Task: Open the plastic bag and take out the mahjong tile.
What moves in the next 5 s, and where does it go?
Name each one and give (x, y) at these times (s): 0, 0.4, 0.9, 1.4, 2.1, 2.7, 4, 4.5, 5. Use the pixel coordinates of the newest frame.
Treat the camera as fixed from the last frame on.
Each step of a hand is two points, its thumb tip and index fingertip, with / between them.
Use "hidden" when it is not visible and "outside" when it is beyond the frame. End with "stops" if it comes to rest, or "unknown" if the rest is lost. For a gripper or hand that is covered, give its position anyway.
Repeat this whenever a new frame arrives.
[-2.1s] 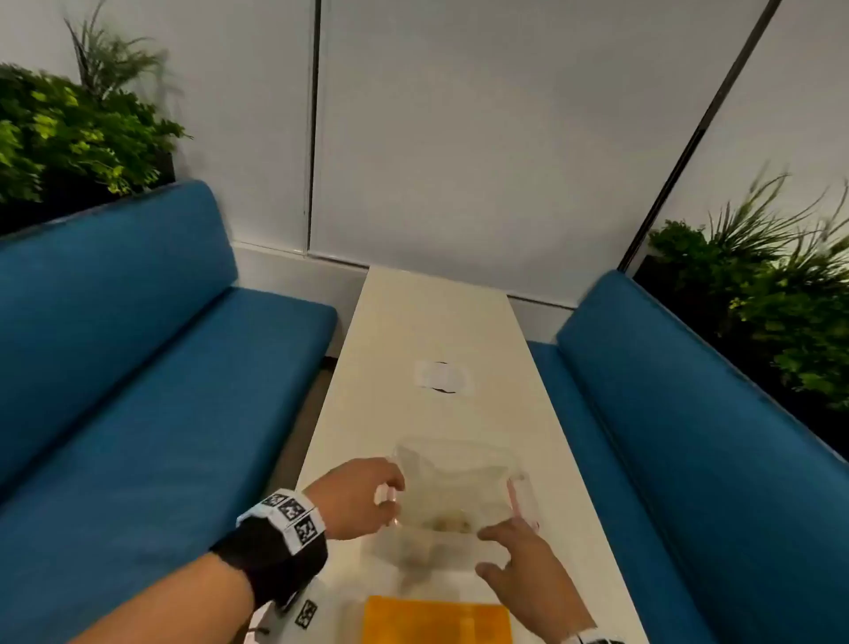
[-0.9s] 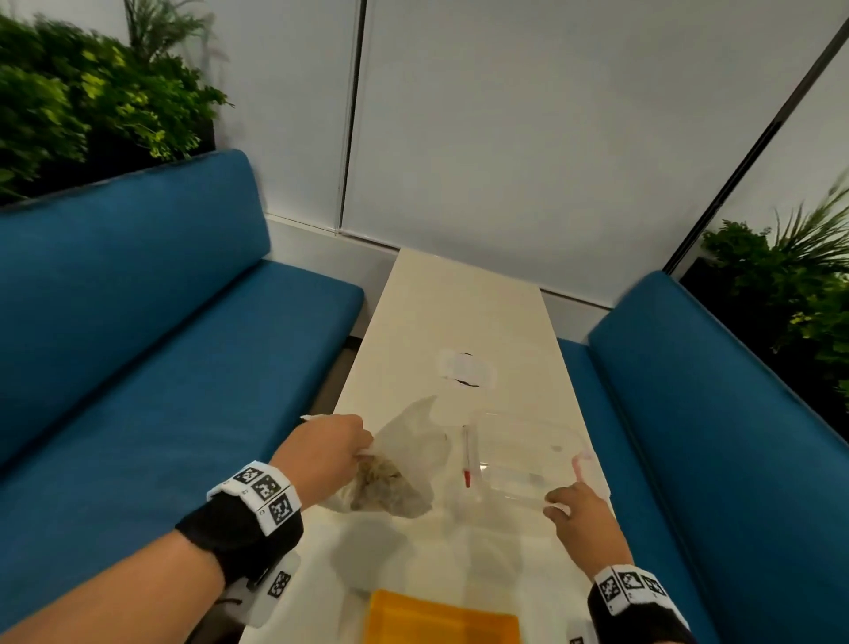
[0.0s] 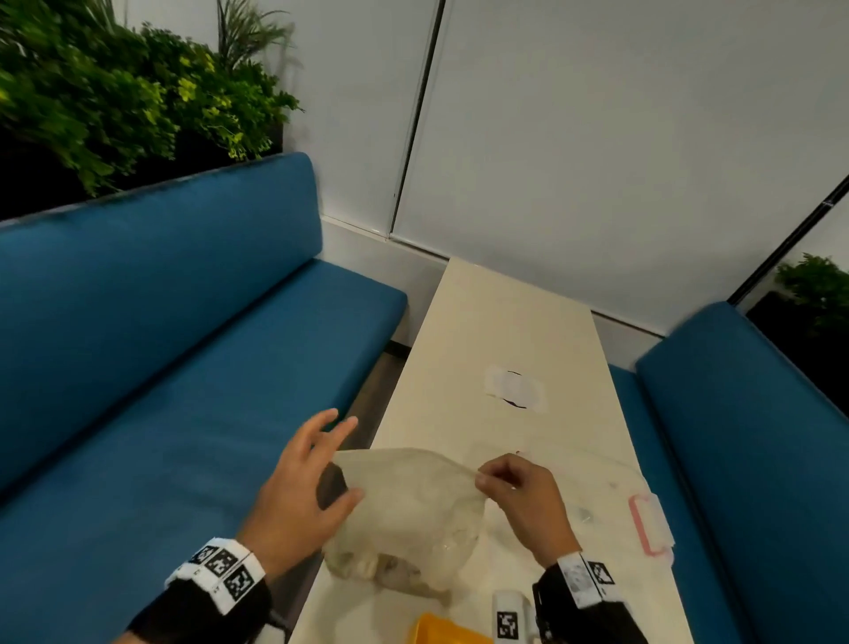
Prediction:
translucent plastic zip bag: (402, 520) (415, 524) (429, 555) (413, 537) (438, 426) (418, 517) (398, 536) (399, 522) (403, 504)
bunch of white and yellow sachets: (385, 570) (395, 570) (408, 578) (398, 576) (411, 488) (428, 464) (398, 526) (405, 519) (409, 501)
left hand: (359, 488)/(359, 429) (369, 442)/(371, 443) (488, 475)/(491, 472) (333, 450)/(338, 448) (413, 323)/(406, 332) (354, 524)/(369, 513) (355, 512)/(360, 503) (383, 514)/(409, 488) (410, 539)/(415, 482)
right hand: (482, 484)/(482, 484) (511, 486)/(513, 483) (499, 489)/(504, 490) (515, 501)/(518, 504) (525, 392)/(519, 397) (474, 582)/(468, 567) (457, 495)/(447, 522) (451, 510)/(445, 510) (458, 513)/(458, 514)

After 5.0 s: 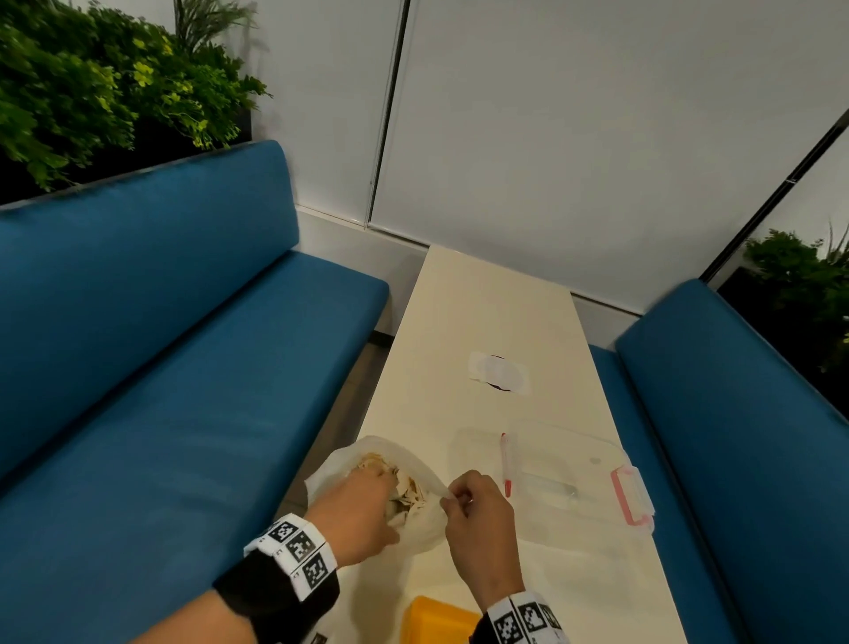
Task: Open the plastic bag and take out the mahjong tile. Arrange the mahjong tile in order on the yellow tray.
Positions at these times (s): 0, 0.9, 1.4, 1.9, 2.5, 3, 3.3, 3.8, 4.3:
translucent plastic zip bag: (391, 491) (419, 486) (420, 494) (416, 495) (420, 477) (429, 516) (375, 499) stops
bunch of white and yellow sachets: (398, 489) (428, 506) (422, 512) (416, 518) (431, 493) (430, 478) (434, 476) (446, 473) (418, 500)
left hand: (401, 526)/(403, 469) (420, 517)/(425, 500) unknown
right hand: (447, 497)/(446, 498) (473, 502)/(466, 502) (473, 499)/(466, 498) (474, 505)/(465, 501) (482, 475)/(477, 474) (482, 489)/(477, 489) (494, 493)/(491, 473) (486, 464)/(466, 452) (430, 514)/(430, 474)

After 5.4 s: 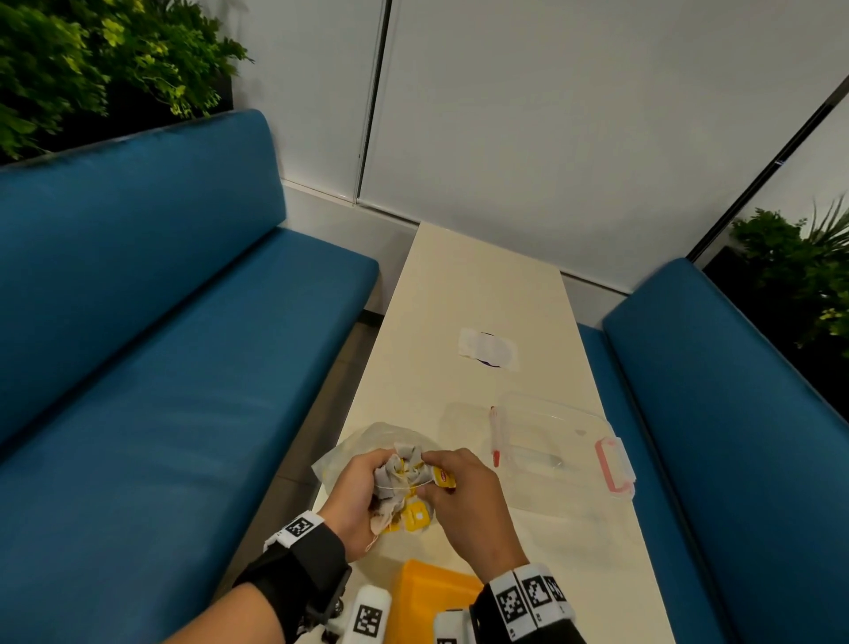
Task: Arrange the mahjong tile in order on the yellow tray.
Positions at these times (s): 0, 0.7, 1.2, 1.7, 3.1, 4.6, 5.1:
bunch of white and yellow sachets: (403, 487) (396, 499) (394, 506) (372, 514) outside (357, 625) (356, 585)
white sachet with yellow tag: hidden hidden hidden (441, 522) (409, 592) stops
left hand: (398, 455)/(429, 464) (394, 452)/(424, 465) (393, 457)/(422, 468) (364, 466)/(395, 477) (380, 593)/(406, 640) (366, 560)/(398, 592) (357, 526)/(396, 541)
right hand: (422, 484)/(420, 451) (420, 483)/(432, 441) (417, 507)/(409, 500) (460, 506)/(456, 505) (429, 576)/(419, 574) (422, 568)/(416, 562) (392, 575)/(381, 566)

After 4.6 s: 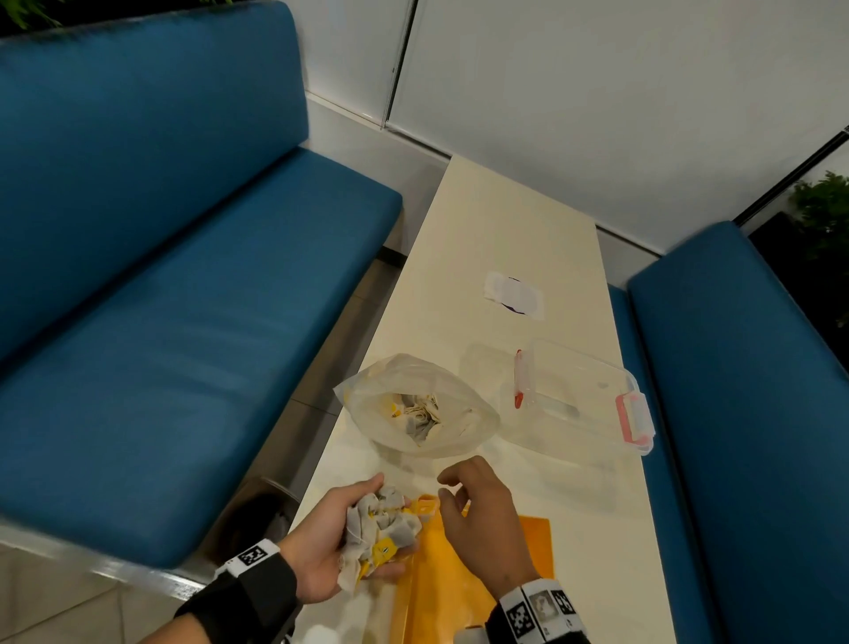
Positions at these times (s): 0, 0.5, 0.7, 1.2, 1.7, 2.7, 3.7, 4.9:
bunch of white and yellow sachets: (378, 534) (379, 499) (380, 501) (376, 501) (376, 499) (358, 497) (372, 512) (378, 507)
white sachet with yellow tag: hidden hidden (400, 508) (418, 497) (410, 501) (450, 529) (428, 519) (424, 526)
left hand: (389, 478)/(417, 510) (382, 447)/(418, 465) (386, 449)/(421, 468) (374, 451)/(405, 468) (379, 450)/(408, 465) (363, 453)/(387, 471) (373, 468)/(397, 488) (378, 457)/(409, 477)
right hand: (442, 491)/(437, 485) (415, 494)/(406, 485) (406, 498)/(393, 484) (420, 510)/(422, 489) (418, 501)/(414, 482) (468, 518)/(467, 523) (431, 530)/(429, 522) (418, 493)/(419, 496)

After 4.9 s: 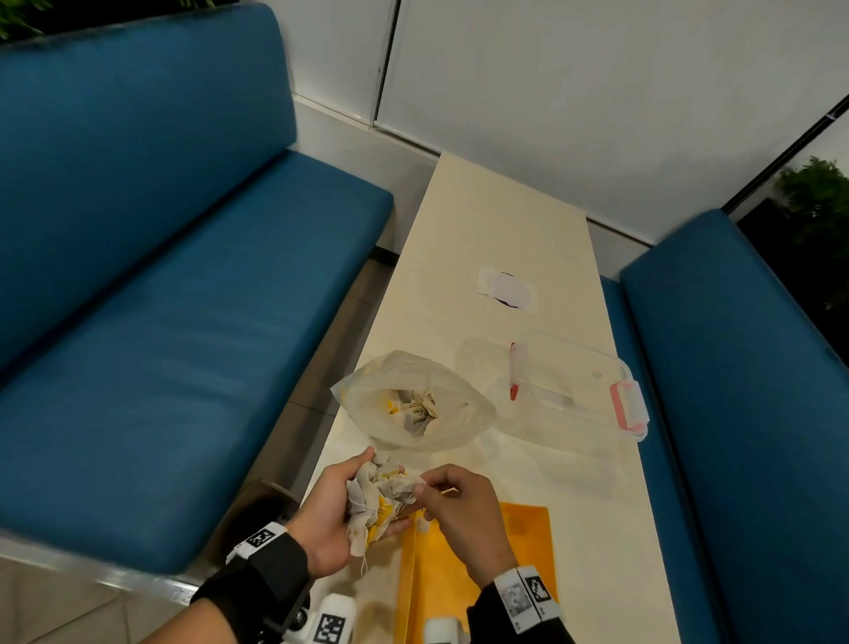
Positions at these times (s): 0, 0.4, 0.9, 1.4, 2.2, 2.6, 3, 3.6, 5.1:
bunch of white and yellow sachets: (378, 502) (362, 496) (356, 500) (361, 499) (368, 502) (370, 509) (370, 513) (365, 496) (360, 497)
white sachet with yellow tag: (410, 489) (413, 499) (465, 536) (456, 517) (435, 552) (426, 538) (423, 526) stops
left hand: (376, 452)/(408, 472) (363, 451)/(393, 467) (360, 456)/(388, 478) (365, 454)/(392, 477) (371, 458)/(398, 481) (372, 464)/(401, 488) (374, 465)/(402, 490) (363, 450)/(392, 472) (361, 454)/(390, 474)
right hand: (418, 487)/(419, 489) (434, 498)/(455, 486) (489, 534)/(499, 510) (483, 531)/(463, 519) (440, 553)/(437, 547) (429, 532)/(425, 527) (430, 528)/(429, 517) (430, 506)/(425, 491) (444, 531)/(447, 530)

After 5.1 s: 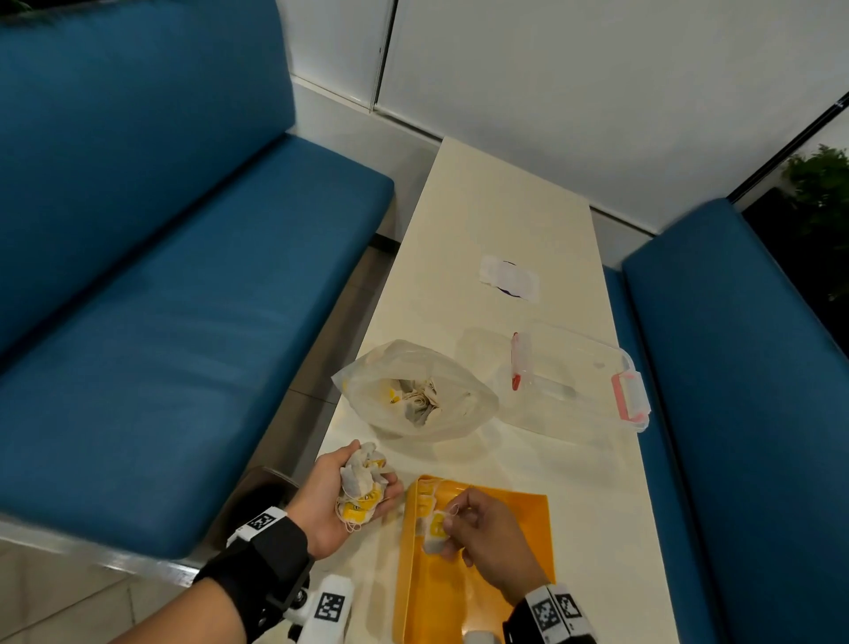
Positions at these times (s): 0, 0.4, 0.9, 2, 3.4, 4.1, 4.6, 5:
white sachet with yellow tag: hidden hidden hidden (397, 476) (426, 469) (453, 502) (448, 517) (447, 536)
left hand: (363, 443)/(392, 463) (373, 444)/(398, 463) (384, 441)/(411, 465) (381, 450)/(409, 464) (384, 449)/(408, 466) (379, 454)/(399, 470) (375, 451)/(396, 470) (383, 441)/(405, 460)
right hand: (445, 519)/(448, 519) (429, 527)/(431, 526) (423, 540)/(433, 515) (407, 479)/(412, 474) (445, 475)/(431, 465) (457, 506)/(455, 472) (459, 515)/(455, 518) (461, 542)/(454, 538)

